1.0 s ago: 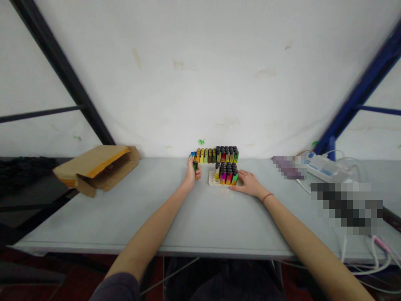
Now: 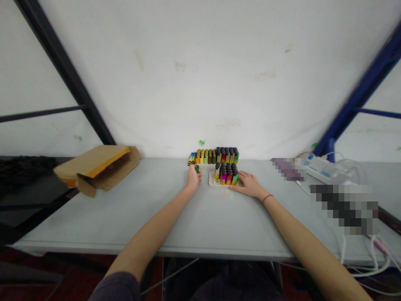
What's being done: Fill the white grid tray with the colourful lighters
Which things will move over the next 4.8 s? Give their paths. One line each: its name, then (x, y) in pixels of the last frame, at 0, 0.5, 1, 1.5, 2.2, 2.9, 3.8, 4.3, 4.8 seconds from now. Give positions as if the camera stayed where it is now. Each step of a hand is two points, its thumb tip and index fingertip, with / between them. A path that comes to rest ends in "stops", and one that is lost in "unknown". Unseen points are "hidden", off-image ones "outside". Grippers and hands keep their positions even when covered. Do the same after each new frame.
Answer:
green and yellow lighter: (197, 169) (214, 170) (218, 175) stops
left hand: (195, 162)/(198, 170) (218, 171)/(217, 168) (219, 175)/(219, 169) (193, 166)/(194, 155) (192, 166)/(190, 159) (192, 166)/(191, 159) (193, 163)/(191, 157) (193, 164)/(193, 159) (190, 163)/(188, 158)

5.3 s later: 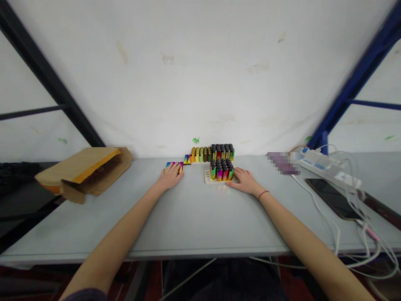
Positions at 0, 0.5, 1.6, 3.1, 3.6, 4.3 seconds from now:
magenta and yellow lighter: (181, 167) (193, 170) (192, 172) hidden (197, 167) (194, 170)
blue and yellow lighter: (177, 166) (189, 169) (189, 173) stops
magenta and yellow lighter: (173, 166) (185, 169) (183, 174) stops
blue and yellow lighter: (167, 166) (180, 169) (179, 172) stops
red and yellow lighter: (189, 160) (189, 160) (173, 168) (176, 171) stops
blue and yellow lighter: (186, 159) (186, 159) (169, 167) (170, 172) stops
left hand: (182, 172)/(181, 165) (193, 179)/(194, 170) (176, 177)/(175, 170) (203, 171)/(201, 173) (194, 156)/(200, 164) (191, 163)/(193, 171)

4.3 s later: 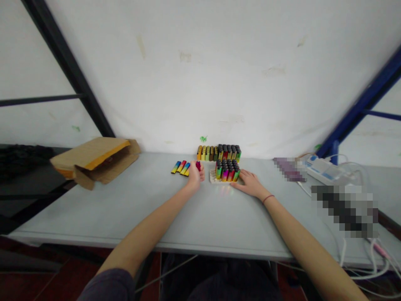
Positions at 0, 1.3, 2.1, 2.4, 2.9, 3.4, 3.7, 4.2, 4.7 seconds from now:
magenta and yellow lighter: (199, 167) (218, 174) stops
blue and yellow lighter: (194, 170) (194, 170) (197, 169) (201, 164) (202, 167) (197, 168) (197, 168) (198, 167) (209, 165)
left hand: (197, 160)/(199, 168) (219, 172)/(220, 169) (200, 169)/(195, 171) (201, 162)/(200, 169) (202, 155)/(204, 161) (195, 159)/(197, 167) (195, 157)/(198, 167) (196, 159)/(200, 166) (208, 161)/(210, 159)

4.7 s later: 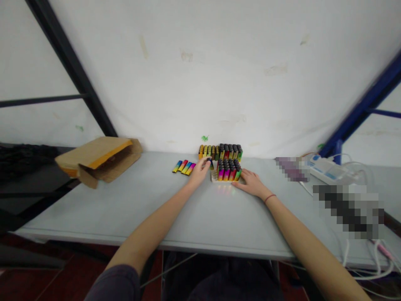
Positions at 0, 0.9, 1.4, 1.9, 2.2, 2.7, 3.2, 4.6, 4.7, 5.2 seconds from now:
magenta and yellow lighter: (191, 169) (196, 168) (198, 168) (199, 167) (200, 166) (200, 166) (199, 165) (212, 166) stops
left hand: (210, 160)/(211, 158) (203, 161)/(206, 159) (201, 169)/(199, 169) unknown

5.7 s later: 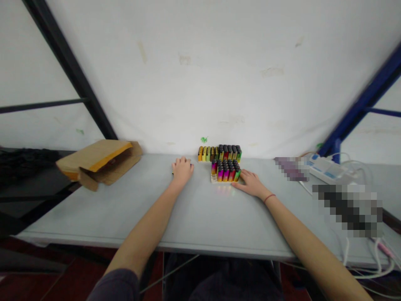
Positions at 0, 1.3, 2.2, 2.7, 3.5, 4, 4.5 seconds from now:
blue and yellow lighter: hidden hidden (199, 167) (200, 167) (200, 168) (207, 164) (213, 169)

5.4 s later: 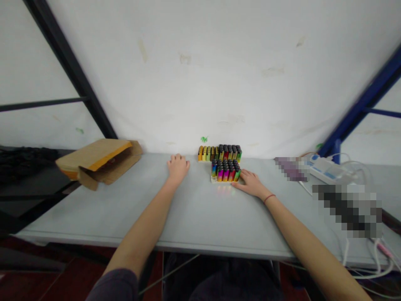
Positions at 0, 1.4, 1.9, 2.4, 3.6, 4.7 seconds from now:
red and yellow lighter: hidden (198, 166) (197, 166) hidden (213, 172) (214, 172)
blue and yellow lighter: (177, 168) (177, 168) (177, 168) (177, 168) (177, 168) (201, 169)
left hand: (189, 161)/(188, 161) (197, 160)/(198, 168) (195, 160)/(197, 168) unknown

